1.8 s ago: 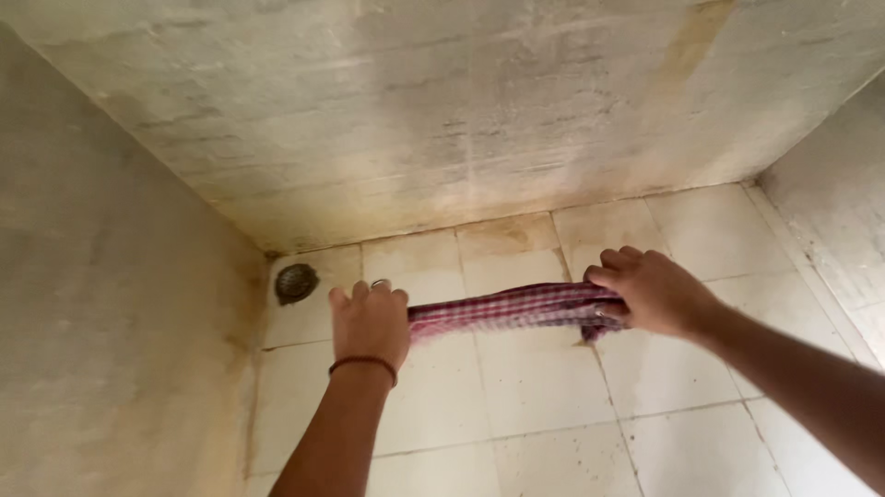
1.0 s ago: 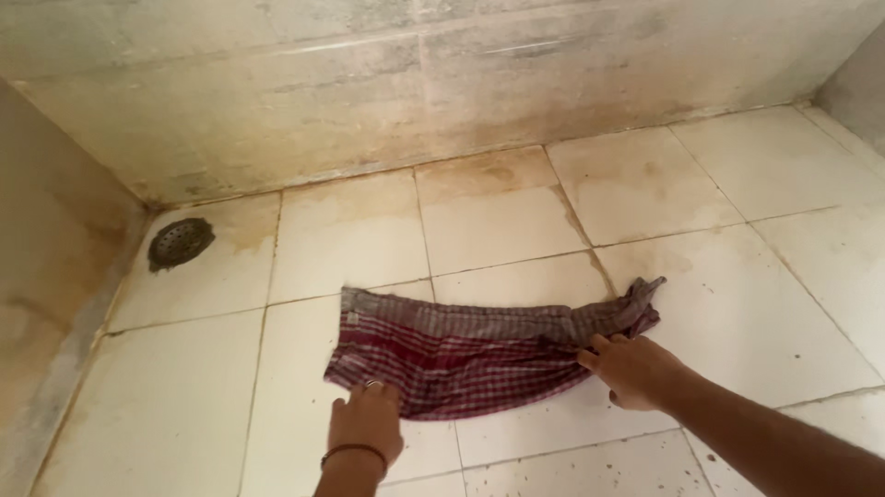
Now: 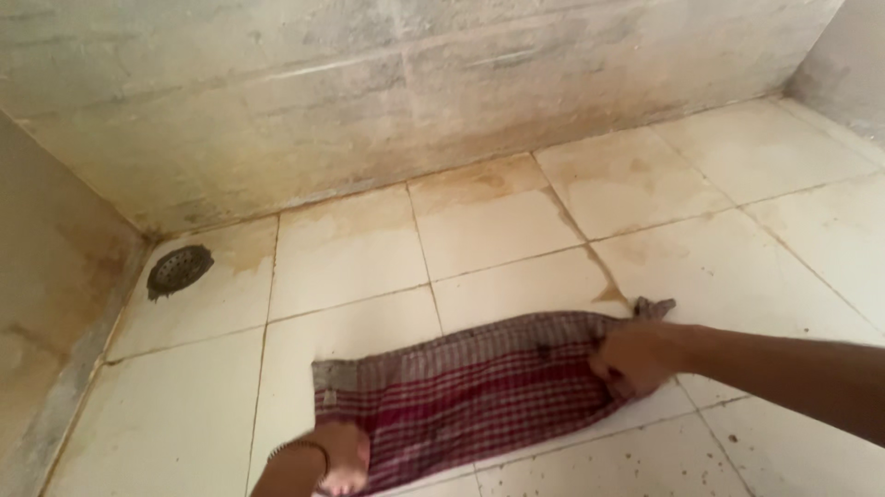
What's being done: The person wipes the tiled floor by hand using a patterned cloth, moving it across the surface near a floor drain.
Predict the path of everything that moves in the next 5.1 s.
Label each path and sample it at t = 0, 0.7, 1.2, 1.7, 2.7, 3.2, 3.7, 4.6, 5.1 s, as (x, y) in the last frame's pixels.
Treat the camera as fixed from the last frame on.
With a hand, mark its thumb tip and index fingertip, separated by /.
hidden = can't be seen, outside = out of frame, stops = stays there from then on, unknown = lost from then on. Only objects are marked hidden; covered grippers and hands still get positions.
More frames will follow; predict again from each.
maroon and gray checkered cloth: (477, 393) (387, 396) (350, 402) (547, 289) (513, 310) (549, 309) (443, 335) (553, 288) (679, 293)
left hand: (347, 471)/(356, 468) (319, 480)/(281, 435) (323, 456)/(271, 417) (500, 328)/(465, 299) (499, 340)/(451, 311) (535, 368)/(492, 331) (458, 381)/(409, 350) (578, 322)/(531, 285) (661, 311)/(618, 267)
right hand: (624, 391)/(620, 382) (426, 370)/(435, 311) (394, 365)/(390, 320) (603, 279)/(614, 247) (552, 290)/(552, 255) (559, 309)/(567, 271) (470, 326)/(460, 292) (550, 277)/(552, 243) (732, 280)/(751, 255)

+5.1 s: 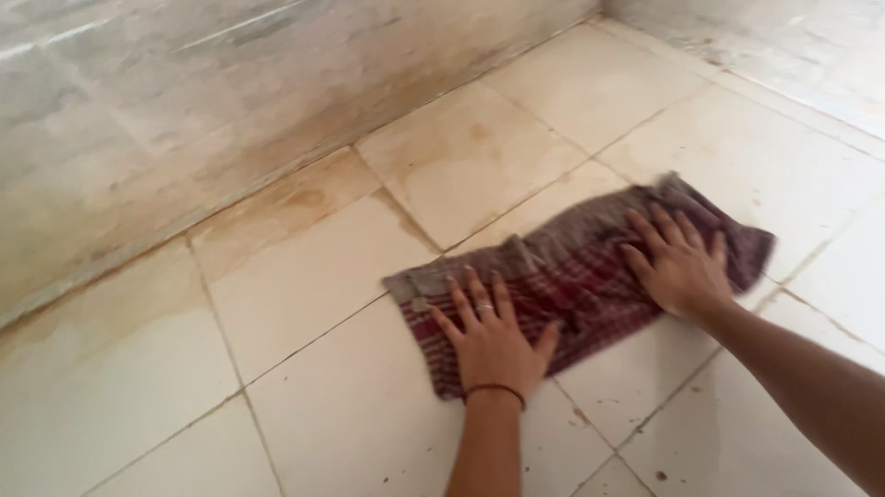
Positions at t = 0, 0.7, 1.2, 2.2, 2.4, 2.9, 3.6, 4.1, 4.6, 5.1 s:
maroon and gray checkered cloth: (570, 283) (601, 283) (803, 234) outside outside outside outside (657, 373) (619, 386) (546, 373)
left hand: (556, 324)/(491, 274) (609, 319)/(550, 269) (819, 263)/(745, 212) outside outside outside outside (556, 387)/(512, 332) (606, 405)/(565, 336) (486, 405)/(427, 355)
right hand: (622, 247)/(633, 207) (613, 273)/(625, 226) (856, 229)/(857, 193) outside outside outside outside (736, 406)/(741, 340) (650, 421)/(640, 361) (575, 389)/(592, 329)

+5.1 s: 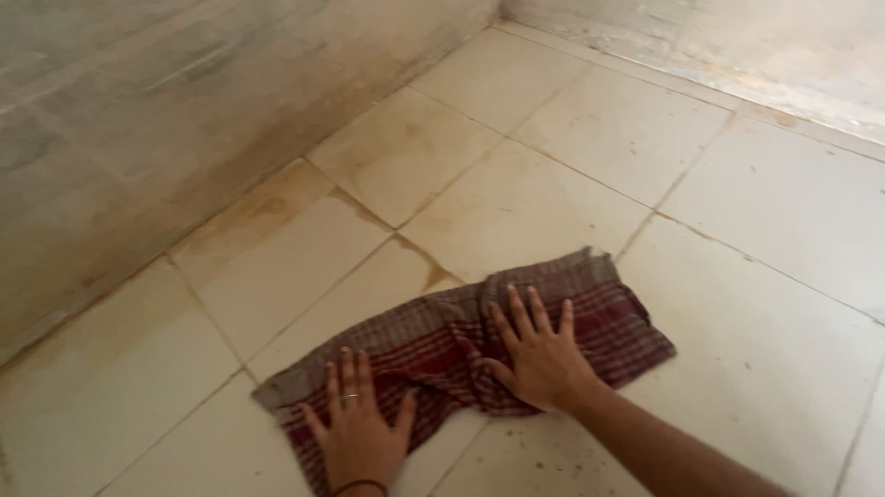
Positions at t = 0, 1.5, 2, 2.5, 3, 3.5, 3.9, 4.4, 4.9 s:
maroon and gray checkered cloth: (463, 352) (323, 407) outside outside (296, 466) outside (314, 407) (364, 475) (298, 433)
left hand: (414, 390)/(358, 356) (322, 458)/(254, 441) outside outside outside outside (318, 469)/(243, 470) outside (307, 469)/(244, 454)
right hand: (486, 360)/(499, 307) (341, 396)/(323, 345) outside (255, 487)/(231, 437) (320, 453)/(299, 392) outside (367, 357)/(355, 315) (397, 473)/(373, 419) (321, 425)/(312, 378)

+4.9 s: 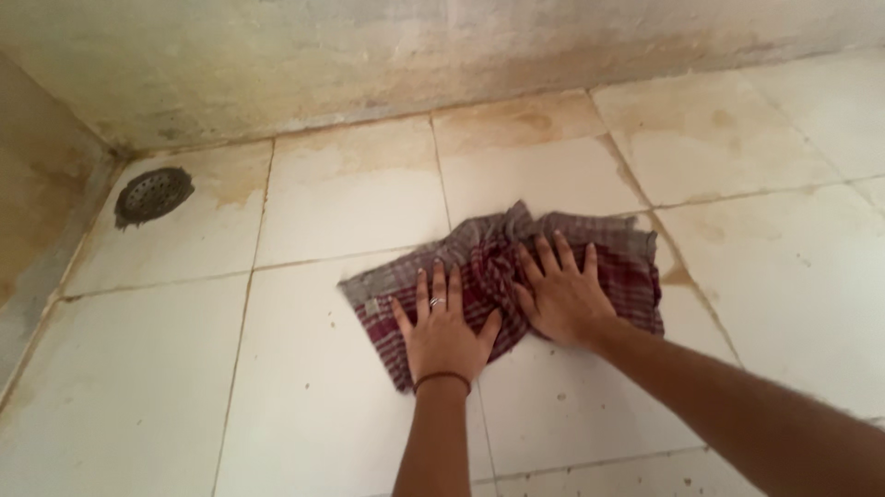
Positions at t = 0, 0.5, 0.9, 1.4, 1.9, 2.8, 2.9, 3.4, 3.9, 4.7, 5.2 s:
maroon and gray checkered cloth: (498, 283) (534, 356) (522, 287) (528, 306) (403, 376) (546, 268) (589, 275) (556, 346) (408, 328) (315, 404) (487, 305)
left hand: (499, 312)/(452, 271) (546, 401)/(489, 344) (525, 319)/(480, 275) (539, 350)/(488, 303) (372, 432)/(317, 377) (522, 325)/(460, 281) (569, 333)/(507, 282) (537, 381)/(487, 327) (361, 364)/(306, 331) (264, 445)/(194, 421) (455, 355)/(390, 318)
right hand: (517, 290)/(525, 249) (561, 373)/(553, 322) (543, 300)/(540, 260) (550, 322)/(549, 278) (450, 414)/(435, 352) (608, 263)/(614, 221) (664, 277)/(670, 235) (562, 357)/(571, 299) (470, 316)/(461, 270) (382, 402)/(362, 352) (548, 290)/(550, 246)

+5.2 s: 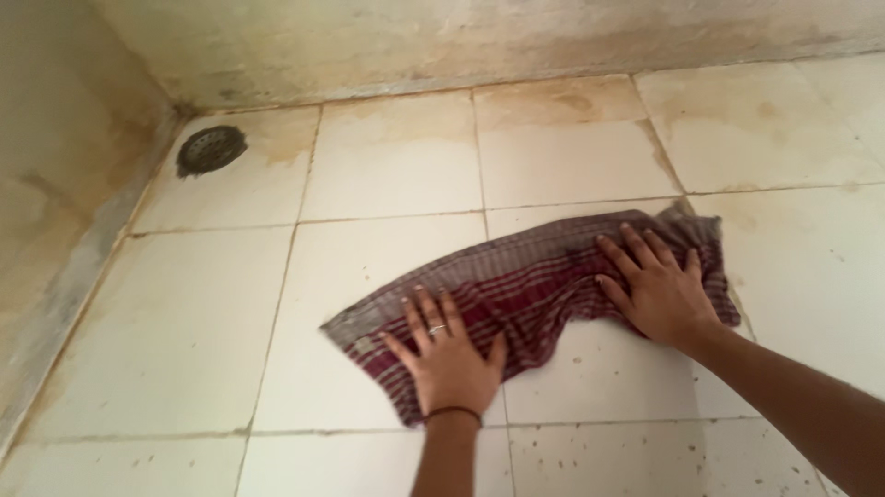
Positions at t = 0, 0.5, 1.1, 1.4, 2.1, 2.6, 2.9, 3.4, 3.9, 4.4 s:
maroon and gray checkered cloth: (536, 287) (452, 305) (403, 376) (459, 324) (488, 325) (497, 366) (488, 302) (479, 281) (403, 380) (495, 294)
left hand: (503, 332)/(440, 290) (440, 334)/(388, 285) (379, 397)/(303, 363) (463, 355)/(394, 316) (487, 362)/(428, 317) (503, 409)/(444, 354) (488, 334)/(439, 289) (466, 307)/(421, 269) (333, 419)/(269, 380) (472, 336)/(421, 281)
right hand: (600, 279)/(605, 236) (451, 309)/(451, 254) (478, 400)/(456, 344) (503, 342)/(484, 296) (521, 347)/(504, 296) (533, 398)/(507, 341) (516, 319)/(498, 268) (494, 297)/(493, 244) (500, 412)/(482, 336) (555, 264)/(560, 219)

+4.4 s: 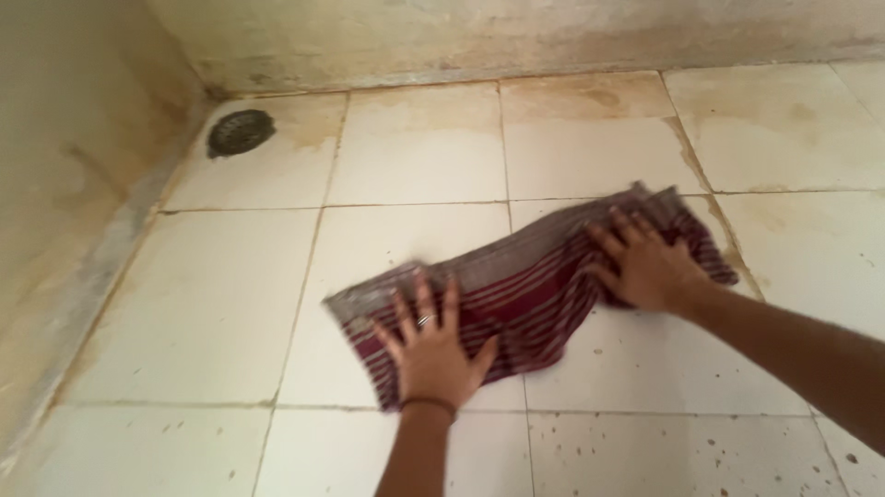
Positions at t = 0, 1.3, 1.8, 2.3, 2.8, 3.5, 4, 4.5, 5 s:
maroon and gray checkered cloth: (523, 293) (714, 293) (719, 276) (868, 334) (819, 402) (673, 312) (804, 419) (521, 316) (751, 344)
left hand: (500, 333)/(450, 277) (695, 317)/(646, 261) (726, 311)/(675, 254) (828, 357)/(776, 285) (794, 432)/(770, 349) (668, 356)/(614, 285) (760, 443)/(737, 357) (498, 337)/(463, 280) (719, 380)/(671, 304)
right hand: (583, 265)/(589, 221) (744, 305)/(772, 265) (734, 272)/(761, 239) outside (816, 403)/outside (711, 327)/(719, 289) (816, 430)/outside (532, 350)/(544, 306) (824, 376)/(866, 348)

